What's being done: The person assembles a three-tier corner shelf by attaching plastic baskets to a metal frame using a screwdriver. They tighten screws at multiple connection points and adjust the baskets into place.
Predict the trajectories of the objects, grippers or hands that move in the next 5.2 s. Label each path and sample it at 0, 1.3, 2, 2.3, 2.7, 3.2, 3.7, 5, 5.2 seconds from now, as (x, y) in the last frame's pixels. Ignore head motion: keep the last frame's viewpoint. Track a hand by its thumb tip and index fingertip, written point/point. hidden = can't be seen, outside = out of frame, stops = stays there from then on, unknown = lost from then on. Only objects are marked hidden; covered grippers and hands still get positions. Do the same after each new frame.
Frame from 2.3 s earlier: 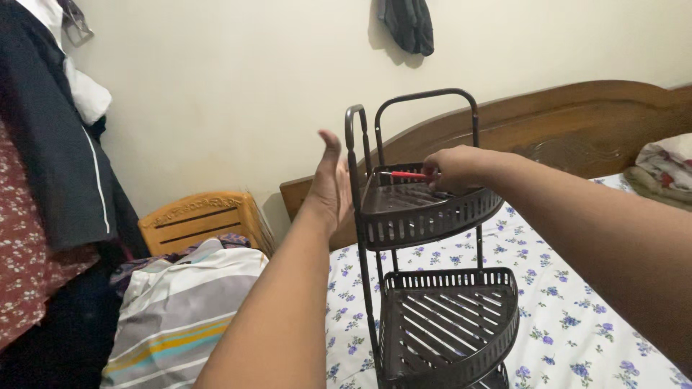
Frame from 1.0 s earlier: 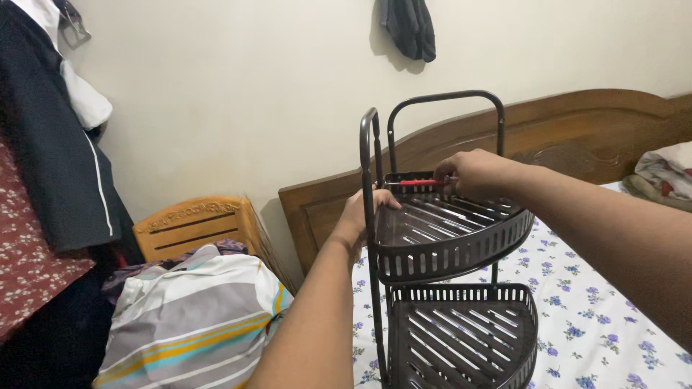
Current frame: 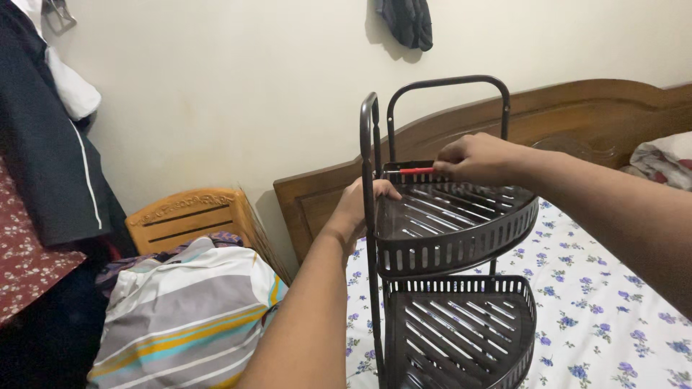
red screwdriver with clear handle: (430, 170) (428, 174) (431, 170) (427, 169) (428, 169) (429, 165) (428, 170) (401, 149) (398, 147)
left hand: (392, 192)/(391, 188) (372, 175)/(371, 168) (360, 162)/(373, 170) (359, 158)/(366, 180) (359, 154)/(370, 176) (359, 156)/(368, 178) (362, 158)/(368, 178) (377, 162)/(375, 169) (382, 167)/(374, 175)
right hand: (441, 169)/(441, 168) (433, 180)/(435, 178) (440, 185)/(443, 173) (434, 177)/(436, 169) (430, 170)/(441, 171) (431, 169)/(443, 167) (430, 175)/(439, 175) (387, 172)/(391, 182) (384, 172)/(389, 179)

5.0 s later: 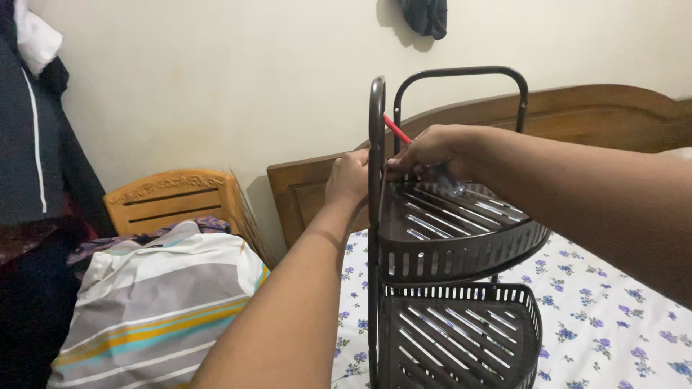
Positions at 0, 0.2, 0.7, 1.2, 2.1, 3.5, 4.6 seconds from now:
red screwdriver with clear handle: (409, 142) (406, 139) (403, 142) (402, 143) (523, 206) (617, 232) (635, 331)
dark plastic corner basket: (456, 225) (455, 222) (455, 223) (453, 221) (452, 217) (527, 233) (544, 306)
metal shelf frame with two baskets: (452, 316) (451, 315) (451, 317) (450, 313) (445, 321) (465, 355) (465, 355)
left hand: (381, 154)/(377, 161) (385, 160)/(376, 167) (378, 160)/(373, 160) (370, 156)/(370, 161) (356, 161)/(365, 173) (302, 212)/(315, 219) (453, 237)/(447, 240)
right hand: (392, 165)/(396, 176) (389, 165)/(394, 172) (390, 167)/(395, 175) (388, 167)/(391, 176) (512, 247)/(503, 221) (620, 275)/(618, 253) (666, 359)/(627, 322)

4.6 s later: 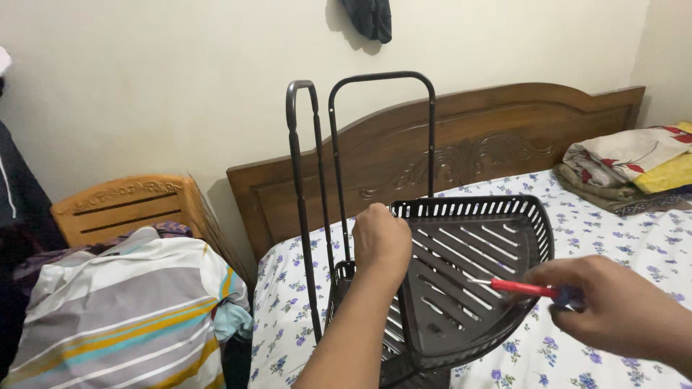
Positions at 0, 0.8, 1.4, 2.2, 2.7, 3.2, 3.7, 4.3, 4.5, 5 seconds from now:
red screwdriver with clear handle: (541, 291) (444, 193) (513, 197) (517, 212) (547, 228) outside outside (491, 275) (458, 253) (512, 223)
dark plastic corner basket: (467, 276) (485, 286) (414, 282) (383, 294) (383, 294) (383, 294) (383, 294) (383, 294) (391, 288) (433, 265)
metal shelf frame with two baskets: (362, 292) (362, 292) (362, 292) (362, 292) (362, 292) (362, 292) (362, 292) (362, 292) (362, 292) (368, 314)
small metal screw: hidden hidden hidden hidden (493, 227) outside outside hidden hidden hidden
left hand: (393, 221)/(389, 225) (418, 209)/(410, 219) (350, 234)/(354, 233) (419, 231)/(424, 207) (484, 223)/(481, 227) outside outside outside/(422, 388) (304, 352)/(307, 345) (320, 170)/(312, 170)
right hand: (562, 311)/(536, 284) (422, 207)/(421, 213) (486, 202)/(487, 215) (475, 207)/(476, 226) (503, 232)/(503, 238) outside outside (474, 267)/(489, 294) (441, 258)/(440, 284) (498, 240)/(492, 252)

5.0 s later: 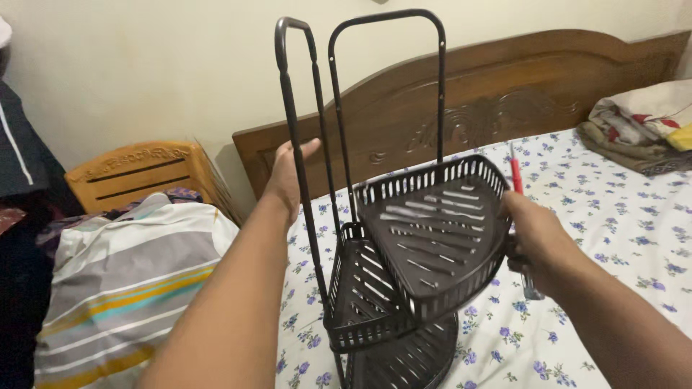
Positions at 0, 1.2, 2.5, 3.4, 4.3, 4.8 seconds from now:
red screwdriver with clear handle: (518, 189) outside (457, 294) (412, 378) outside outside
dark plastic corner basket: (435, 236) (586, 163) (443, 309) (413, 354) outside (355, 376)
metal shelf frame with two baskets: (368, 286) (390, 209) (387, 269) (379, 266) (397, 258) (401, 258)
left hand: (314, 141)/(307, 143) (266, 212)/(279, 217) (306, 348)/(336, 359) outside outside outside
right hand: (503, 207)/(497, 219) outside (483, 285)/(484, 242) (459, 337)/(463, 291) (370, 380)/(369, 317) (370, 382)/(365, 319)

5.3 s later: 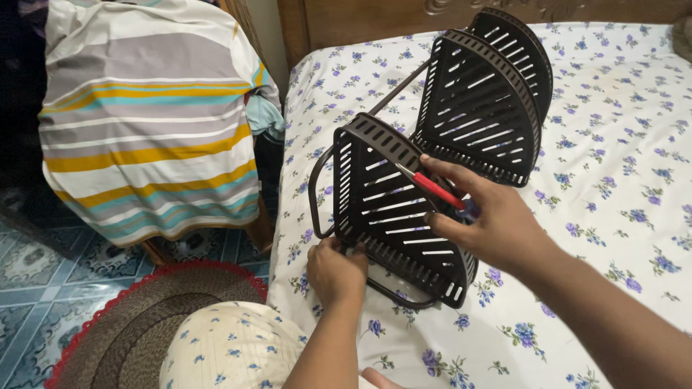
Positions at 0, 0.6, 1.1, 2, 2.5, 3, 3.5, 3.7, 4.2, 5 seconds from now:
red screwdriver with clear handle: (452, 200) (579, 248) (572, 280) (529, 261) stops
dark plastic corner basket: (400, 211) (393, 214) (391, 214) (389, 211) (397, 184) (430, 183) (440, 189) (441, 185) (446, 163) (450, 167)
left hand: (361, 247)/(340, 245) (362, 248)/(336, 246) (362, 249)/(339, 251) (425, 324)/(396, 300) (417, 284)/(411, 269) (406, 250)/(383, 241) (426, 261)/(384, 266) (419, 266)/(380, 266) (429, 258)/(374, 245) (456, 229)/(440, 245)
right hand: (426, 221)/(428, 161) (567, 269)/(576, 256) (555, 287)/(567, 272) (506, 238)/(507, 236) (460, 219)/(465, 212) (483, 218)/(487, 216) (511, 242)/(505, 220) (512, 215)/(518, 206) (529, 202)/(539, 196) (528, 198)/(541, 193)

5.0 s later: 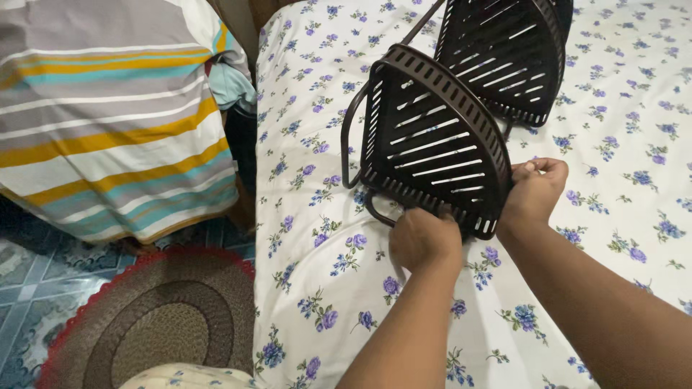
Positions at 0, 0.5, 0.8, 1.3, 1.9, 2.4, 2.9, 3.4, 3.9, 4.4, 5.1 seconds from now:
dark plastic corner basket: (435, 143) (437, 131) (435, 152) (428, 149) (425, 148) (424, 148) (428, 147) (428, 150) (440, 161) (434, 140) (431, 138)
metal shelf frame with two baskets: (492, 59) (492, 59) (492, 59) (492, 59) (492, 59) (492, 59) (492, 59) (492, 59) (471, 72) (487, 67) (480, 65)
left hand: (445, 211)/(429, 230) (439, 203)/(432, 216) (450, 191)/(434, 196) (446, 185)/(429, 190) (445, 184)/(430, 190) (446, 183)/(429, 191) (444, 185)/(428, 191) (440, 185)/(423, 190) (384, 205)/(367, 220) (405, 177)/(401, 183) (407, 219)/(417, 231)
right hand: (520, 170)/(535, 163) (494, 233)/(490, 221) (493, 215)/(478, 204) (488, 197)/(474, 194) (492, 196)/(476, 196) (492, 193)/(474, 197) (480, 202)/(472, 202) (473, 200)/(458, 190) (494, 220)/(506, 196) (481, 225)/(481, 210) (496, 216)/(501, 203)

